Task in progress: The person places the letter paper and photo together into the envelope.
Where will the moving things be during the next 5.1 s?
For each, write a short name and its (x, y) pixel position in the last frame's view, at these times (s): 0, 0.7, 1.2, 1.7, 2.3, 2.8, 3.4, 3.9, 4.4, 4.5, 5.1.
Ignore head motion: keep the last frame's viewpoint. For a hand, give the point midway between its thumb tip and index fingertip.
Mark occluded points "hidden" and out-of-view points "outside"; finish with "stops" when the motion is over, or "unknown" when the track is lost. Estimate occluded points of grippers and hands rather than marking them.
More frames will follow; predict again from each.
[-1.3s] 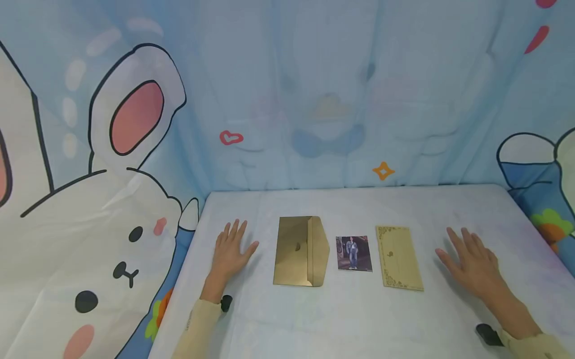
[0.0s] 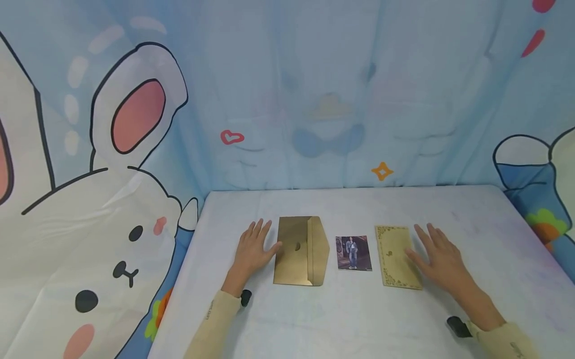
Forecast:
left hand: (292, 230) (299, 230) (305, 231) (313, 235) (319, 237) stops
right hand: (423, 235) (407, 235) (397, 237) (377, 239) (358, 244) (341, 244) (328, 246) (326, 249) stops

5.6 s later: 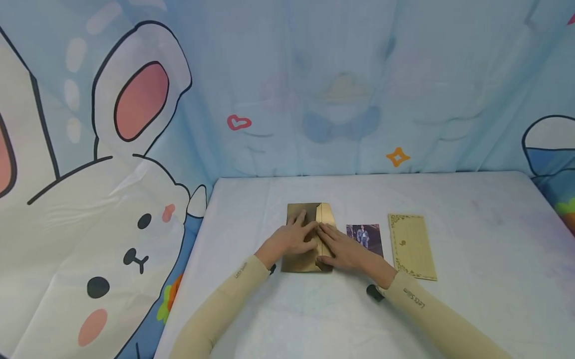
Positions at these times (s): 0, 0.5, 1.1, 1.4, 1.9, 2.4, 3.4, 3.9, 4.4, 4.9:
left hand: (332, 228) (326, 238) stops

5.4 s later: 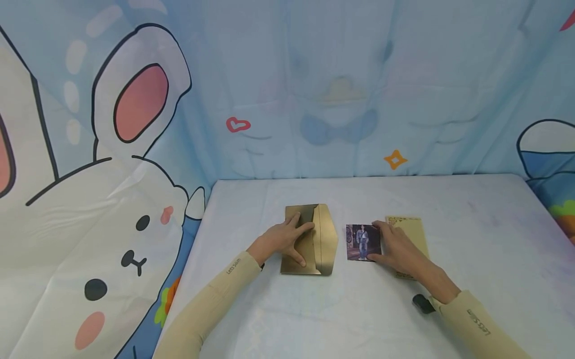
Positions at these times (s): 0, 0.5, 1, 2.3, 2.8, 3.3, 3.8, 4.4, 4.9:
small portrait photo: (364, 242) (365, 243) (364, 243) (359, 246) (356, 246) (353, 246) (351, 245) (348, 245) (343, 243)
right hand: (384, 238) (388, 234) (390, 231) (385, 231) (382, 231) (380, 230) (377, 230) (373, 229) (368, 228)

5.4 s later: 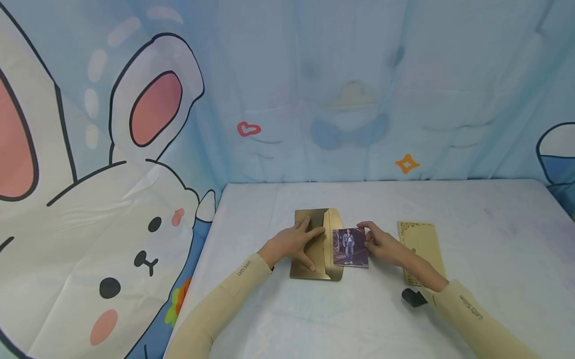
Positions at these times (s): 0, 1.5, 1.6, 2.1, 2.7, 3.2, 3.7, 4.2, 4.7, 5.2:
small portrait photo: (350, 247) (336, 246) (336, 247) (333, 247) (331, 248) (329, 248) (327, 248) (325, 247) hidden hidden
right hand: (376, 232) (361, 232) (360, 232) (356, 232) (351, 232) (346, 233) (342, 232) (340, 232) stops

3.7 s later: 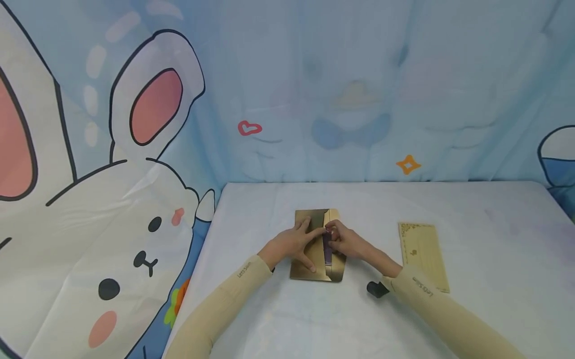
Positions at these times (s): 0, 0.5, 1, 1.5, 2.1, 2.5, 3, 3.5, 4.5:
right hand: (343, 232) (340, 231) (339, 231) (339, 229) (341, 228) (351, 231) (368, 239) (386, 244) (422, 241)

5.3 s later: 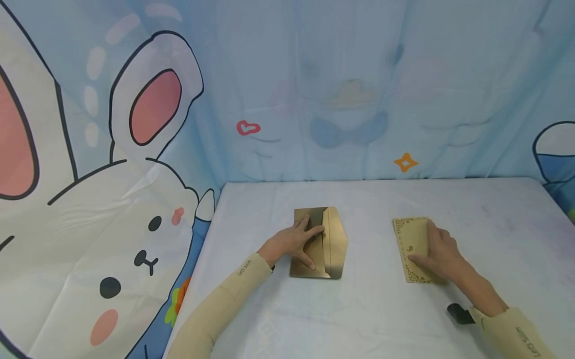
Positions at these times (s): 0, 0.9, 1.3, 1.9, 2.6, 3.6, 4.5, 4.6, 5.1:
folded tan letter paper: (418, 250) (420, 252) (417, 249) (408, 247) (392, 244) (374, 241) (355, 240) (353, 240) (346, 240)
right hand: (433, 236) (447, 238) (443, 236) (433, 234) (416, 230) (398, 227) (379, 224) (378, 224) (371, 224)

